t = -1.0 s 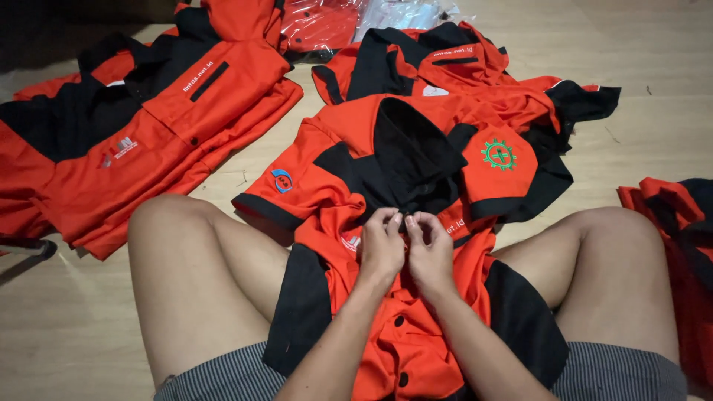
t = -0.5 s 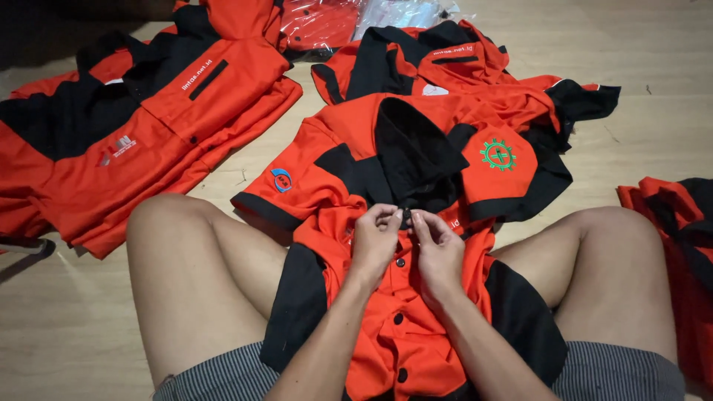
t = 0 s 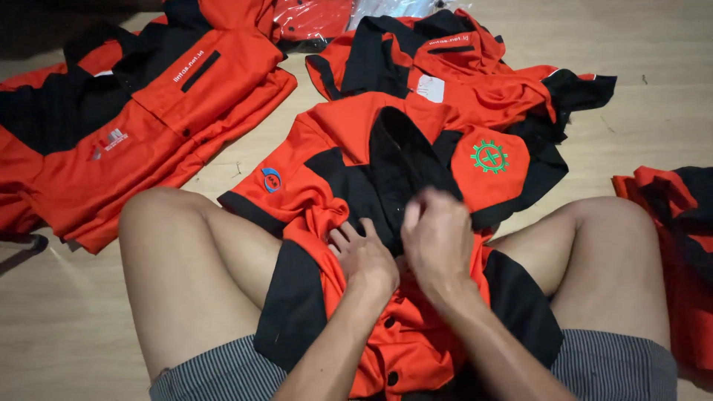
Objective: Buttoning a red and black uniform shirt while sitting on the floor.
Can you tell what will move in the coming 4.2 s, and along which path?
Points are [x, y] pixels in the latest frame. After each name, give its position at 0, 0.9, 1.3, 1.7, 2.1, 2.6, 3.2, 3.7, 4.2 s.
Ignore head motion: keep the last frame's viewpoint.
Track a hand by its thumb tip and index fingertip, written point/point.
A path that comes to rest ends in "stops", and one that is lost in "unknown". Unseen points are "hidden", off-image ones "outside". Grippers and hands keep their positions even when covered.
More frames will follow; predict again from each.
left hand: [398, 263]/[360, 223] [389, 128]/[374, 94] [378, 119]/[379, 119] [270, 144]/[259, 132] [371, 157]/[363, 147] [346, 136]/[339, 135] [368, 140]/[358, 121] [336, 128]/[323, 109] [342, 167]/[334, 138]
right hand: [419, 206]/[415, 209] [413, 172]/[419, 166] [424, 172]/[427, 164] [430, 172]/[432, 165] [415, 161]/[420, 163] [438, 138]/[438, 143] [441, 123]/[463, 119] [450, 150]/[450, 138] [431, 172]/[449, 154]

